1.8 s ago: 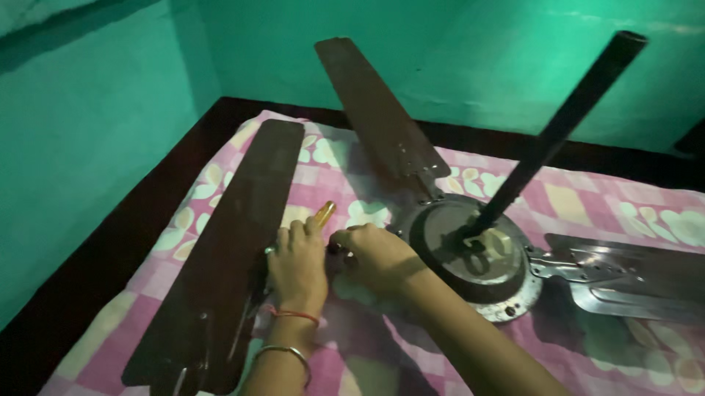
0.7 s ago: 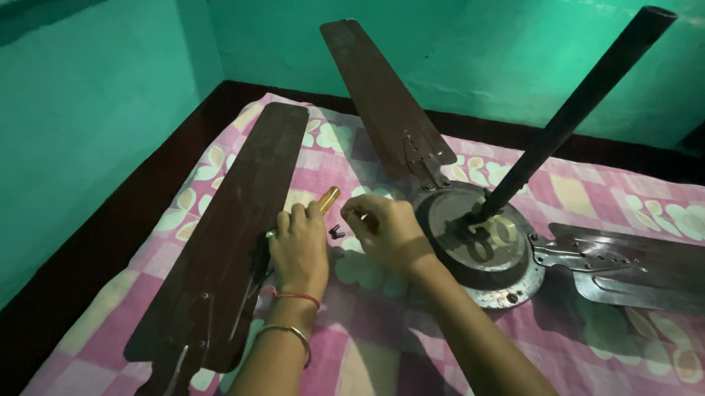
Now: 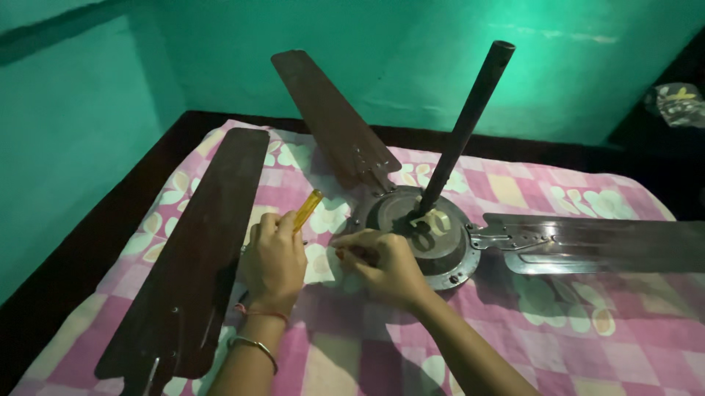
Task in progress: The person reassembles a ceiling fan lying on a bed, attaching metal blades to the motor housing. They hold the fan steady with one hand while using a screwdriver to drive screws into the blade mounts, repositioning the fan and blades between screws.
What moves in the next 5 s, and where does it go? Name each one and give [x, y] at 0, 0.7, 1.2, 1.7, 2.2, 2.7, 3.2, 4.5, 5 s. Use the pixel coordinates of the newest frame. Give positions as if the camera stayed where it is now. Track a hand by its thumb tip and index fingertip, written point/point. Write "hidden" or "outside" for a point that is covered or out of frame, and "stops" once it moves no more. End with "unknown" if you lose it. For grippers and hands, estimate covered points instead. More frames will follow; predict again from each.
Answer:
yellow-handled screwdriver: [301, 219] [302, 197] [480, 248] [501, 233] [515, 149] [517, 160] [512, 162] [506, 162] [505, 161]
small dark screw: [338, 250] [430, 265] [491, 283] [494, 244] [481, 236] [479, 238] stops
left hand: [299, 232]/[293, 213] [307, 210]/[295, 191] [486, 262]/[476, 201] [507, 246]/[516, 187] [521, 154]/[512, 77] [524, 164]/[522, 87] [522, 162]/[519, 89] [514, 164]/[514, 88] [512, 164]/[512, 86]
right hand: [347, 258]/[336, 244] [436, 276]/[432, 261] [504, 299]/[499, 282] [499, 259]/[500, 240] [490, 247]/[482, 236] [487, 248]/[484, 237] [485, 251]/[485, 237] stops

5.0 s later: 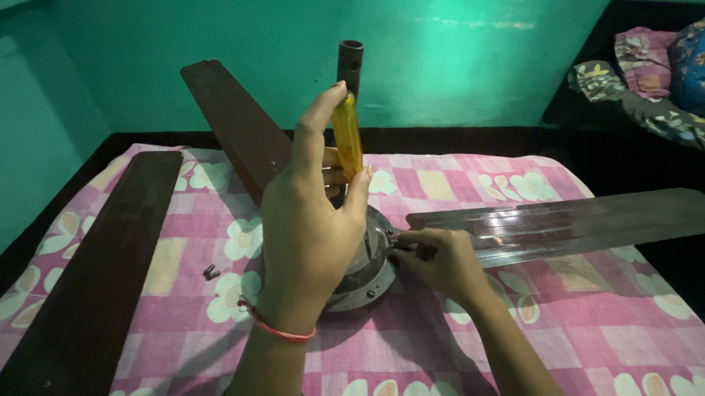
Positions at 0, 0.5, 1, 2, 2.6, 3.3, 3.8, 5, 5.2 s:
yellow-handled screwdriver: [354, 168] [387, 174] [418, 158] [413, 165] [413, 166] [414, 165] [416, 167] [415, 169] [418, 164]
left hand: [370, 168]/[336, 87] [400, 177]/[373, 107] [430, 159]/[419, 90] [423, 166]/[414, 97] [422, 166]/[415, 98] [422, 168]/[416, 100] [426, 166]/[420, 98] [427, 168]/[423, 106] [427, 161]/[422, 92]
right hand: [398, 254]/[397, 235] [398, 258]/[401, 237] [401, 253]/[396, 242] [400, 253]/[396, 242] [398, 254]/[395, 242] [397, 254]/[394, 242] [396, 253]/[393, 240] [398, 250]/[396, 240] [398, 252]/[401, 248]

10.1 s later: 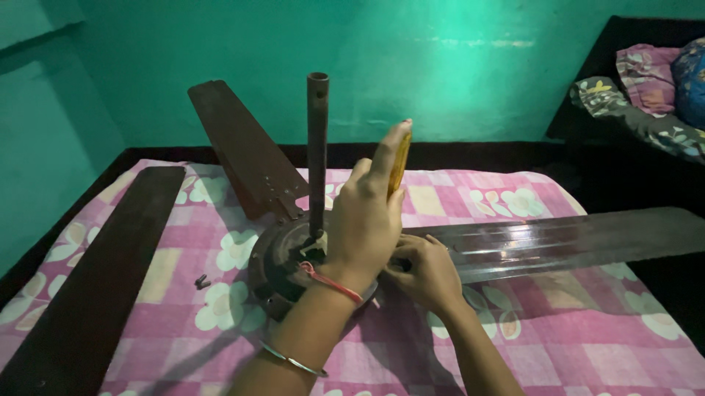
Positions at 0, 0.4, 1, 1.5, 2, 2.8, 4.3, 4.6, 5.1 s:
right hand: [381, 267]/[382, 255] [383, 267]/[393, 265] [381, 267]/[380, 254] [381, 267]/[389, 263] [380, 265]/[384, 256] [381, 267]/[386, 261] [383, 266]/[392, 263] [382, 266]/[384, 257] [381, 265]/[383, 258]

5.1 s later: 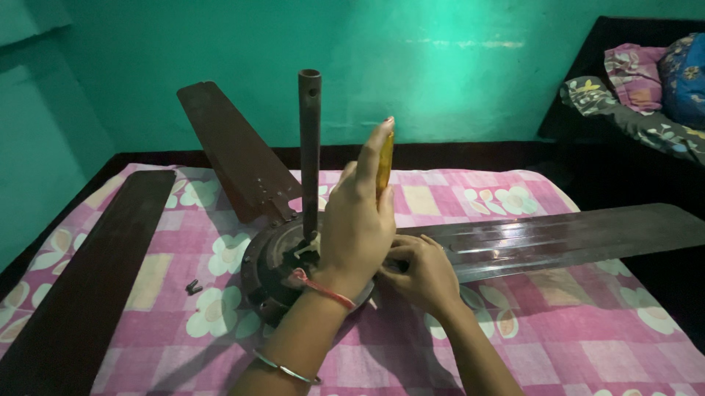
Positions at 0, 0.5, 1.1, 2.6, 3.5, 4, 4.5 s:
left hand: [393, 181]/[385, 117] [402, 181]/[398, 121] [398, 173]/[391, 114] [394, 173]/[392, 111] [396, 179]/[387, 128] [399, 175]/[392, 117] [398, 174]/[389, 113]

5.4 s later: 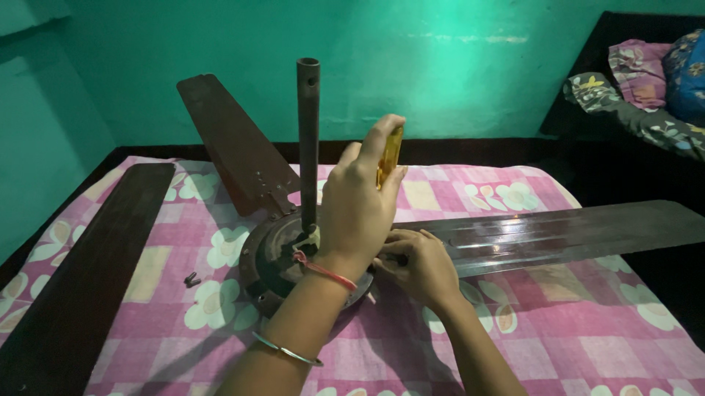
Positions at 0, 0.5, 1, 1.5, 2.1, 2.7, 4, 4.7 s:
left hand: [402, 170]/[394, 118] [401, 160]/[397, 105] [405, 171]/[396, 118] [404, 166]/[395, 118] [399, 158]/[394, 102] [401, 164]/[387, 118] [395, 168]/[394, 111] [403, 183]/[412, 123]
right hand: [375, 262]/[374, 253] [385, 265]/[374, 255] [381, 264]/[375, 254] [381, 263]/[374, 253] [381, 266]/[371, 255] [379, 266]/[370, 251] [413, 290]/[380, 237] [445, 241]/[505, 221]

